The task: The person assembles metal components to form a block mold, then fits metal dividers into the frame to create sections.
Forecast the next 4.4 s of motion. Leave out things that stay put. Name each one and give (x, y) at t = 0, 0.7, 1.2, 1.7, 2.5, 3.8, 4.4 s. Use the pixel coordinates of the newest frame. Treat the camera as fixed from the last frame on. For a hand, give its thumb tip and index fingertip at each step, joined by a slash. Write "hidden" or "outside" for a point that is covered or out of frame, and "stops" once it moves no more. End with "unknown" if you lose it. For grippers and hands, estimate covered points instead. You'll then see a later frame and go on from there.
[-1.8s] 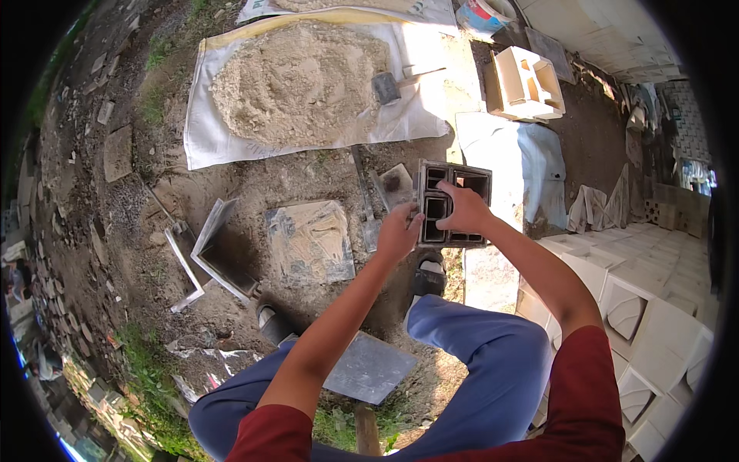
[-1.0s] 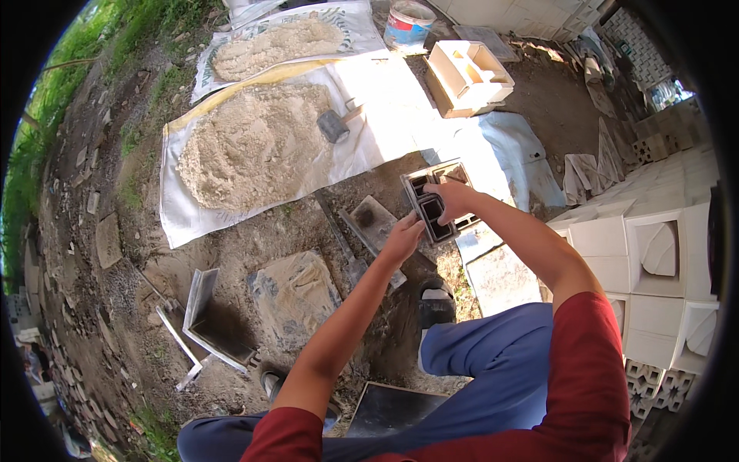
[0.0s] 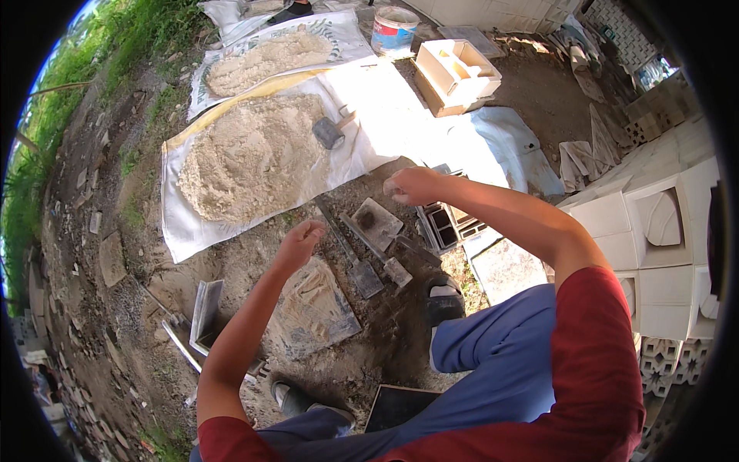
square dark base plate: (312, 307) (301, 308) (304, 306) (303, 307) (307, 296) (253, 178) (277, 261)
left hand: (318, 232)/(323, 227) (279, 308)/(256, 296) (277, 311)/(257, 301) (272, 311)/(259, 302) (270, 304)/(263, 304) (200, 182)/(210, 181) (239, 282)/(233, 271)
right hand: (397, 198)/(390, 193) (326, 301)/(319, 281) (324, 296)/(313, 263) (318, 293)/(304, 254) (335, 284)/(344, 275) (286, 156)/(288, 161) (302, 251)/(313, 232)

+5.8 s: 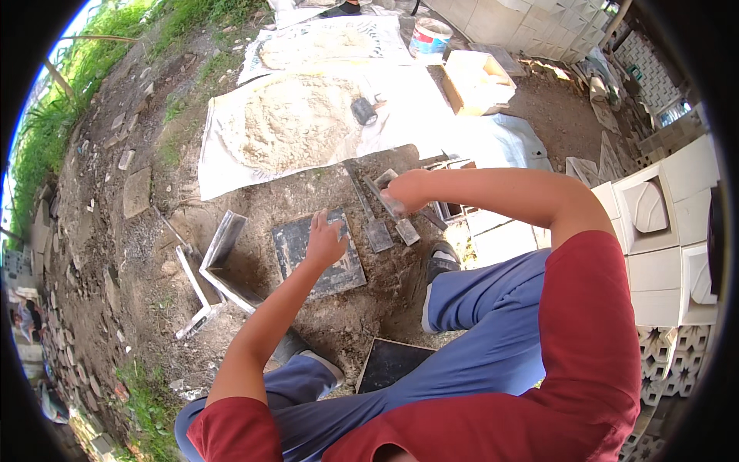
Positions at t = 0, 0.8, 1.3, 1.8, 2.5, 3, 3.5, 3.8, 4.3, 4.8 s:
left hand: (345, 238)/(342, 222) (429, 208)/(424, 194) (430, 211)/(424, 192) (431, 189)/(412, 186) (435, 176)/(419, 196) (437, 177)/(421, 190) (441, 183)/(422, 185) (440, 182)/(421, 184) (433, 173)/(425, 180) (429, 163)/(433, 170)
right hand: (400, 214)/(395, 198) (442, 182)/(452, 183) (453, 171)/(455, 177) (460, 180)/(462, 177) (482, 178)/(480, 187) (477, 176)/(477, 182) (482, 182)/(482, 193) (481, 183)/(482, 193) (479, 178)/(477, 181) (476, 159)/(474, 168)

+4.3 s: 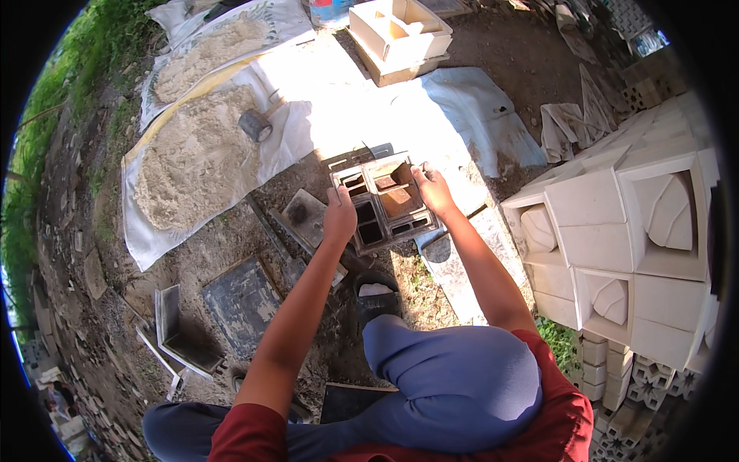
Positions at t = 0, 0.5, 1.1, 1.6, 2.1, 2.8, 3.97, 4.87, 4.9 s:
left hand: (343, 185)/(340, 192) (337, 172)/(347, 178) (341, 173)/(345, 174) (348, 182)/(339, 181) (340, 183)/(332, 183) (342, 180)/(339, 180) (342, 188)/(341, 194) (350, 213)/(348, 212) (350, 214)/(348, 214)
right hand: (414, 169)/(414, 170) (402, 146)/(407, 154) (402, 150)/(396, 155) (380, 173)/(401, 146) (364, 191)/(382, 155) (363, 184)/(369, 159) (357, 187)/(360, 184) (359, 191)/(362, 190) (360, 192)/(362, 191)

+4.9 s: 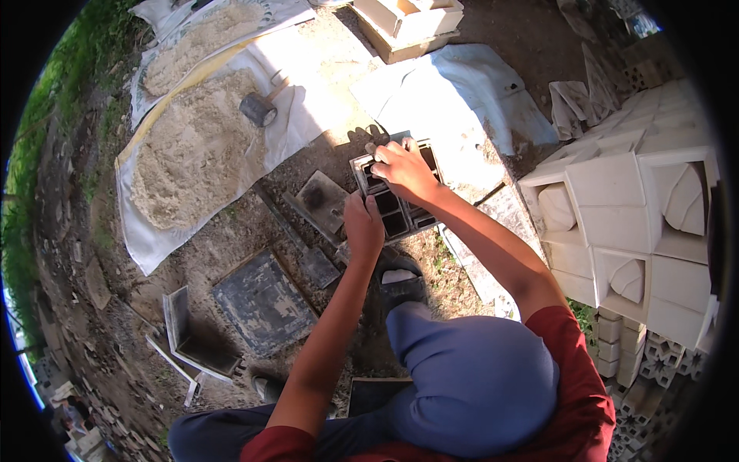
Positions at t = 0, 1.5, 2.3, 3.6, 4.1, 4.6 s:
metal block mold with compartments: (398, 193) (396, 189) (406, 187) (196, 329) (203, 420) (221, 418)
left hand: (372, 197)/(369, 197) (355, 162)/(368, 167) (361, 155)/(373, 163) (141, 343)/(163, 323) (180, 436)/(188, 423) (210, 439)/(215, 424)
right hand: (381, 173)/(382, 172) (421, 148)/(413, 158) (444, 139)/(431, 160) (149, 271)/(200, 263) (161, 398)/(188, 381) (187, 405)/(199, 388)

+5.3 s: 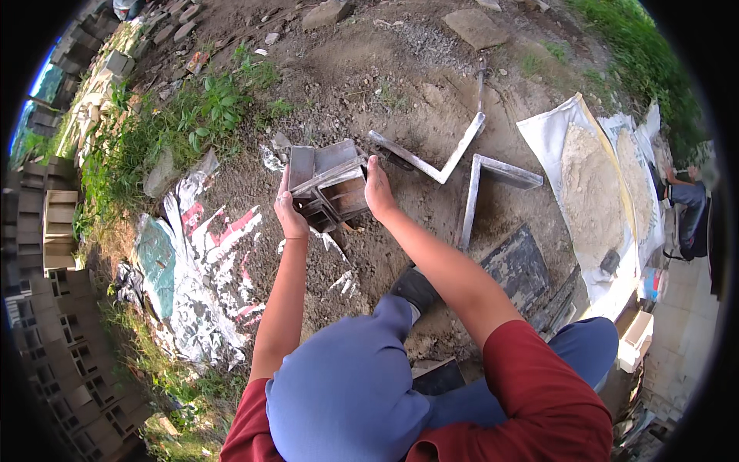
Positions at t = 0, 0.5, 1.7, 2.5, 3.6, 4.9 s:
metal block mold with compartments: (329, 188) (327, 180) (338, 235) (337, 234) (342, 221) (342, 221)
L-shaped metal mold wall: (485, 178) (485, 178) (485, 178) (485, 178) (477, 179) (516, 214)
left hand: (284, 191)/(288, 166) (286, 199)/(282, 169) (333, 271)/(308, 242) (327, 272)/(318, 249) (458, 217)/(446, 212) (471, 241)/(469, 229)
right hand: (373, 156)/(359, 169) (374, 162)/(353, 160) (368, 261)/(359, 235) (374, 255)/(366, 232) (499, 177)/(506, 162) (528, 221)/(535, 215)

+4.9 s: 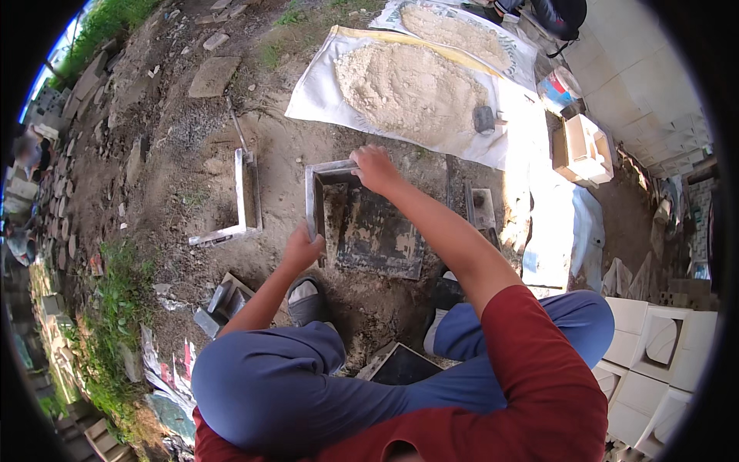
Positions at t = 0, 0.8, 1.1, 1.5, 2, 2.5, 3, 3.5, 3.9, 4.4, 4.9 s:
square dark base plate: (381, 234) (381, 231) (375, 250) (363, 255) (353, 218) (377, 217) (371, 232) (368, 225) stops
L-shaped metal mold wall: (322, 185) (297, 177) (294, 177) (294, 178) (291, 176) (292, 177) (287, 182) stops
left hand: (318, 236)/(311, 227) (300, 229)/(288, 216) (299, 225)/(288, 215) (299, 227)/(287, 217) (296, 226)/(284, 214) (299, 227)/(287, 216) (291, 234)/(279, 222) (198, 349)/(197, 346) (254, 339)/(212, 327) (244, 335)/(212, 335) (235, 346)/(220, 347)
right hand: (354, 172)/(356, 161) (377, 216)/(394, 178) (377, 232)/(391, 192) (359, 232)/(357, 208) (361, 208)/(365, 192) (371, 182)/(370, 159) (362, 225)/(361, 197) (251, 263)/(245, 252) (266, 317)/(243, 308) stops

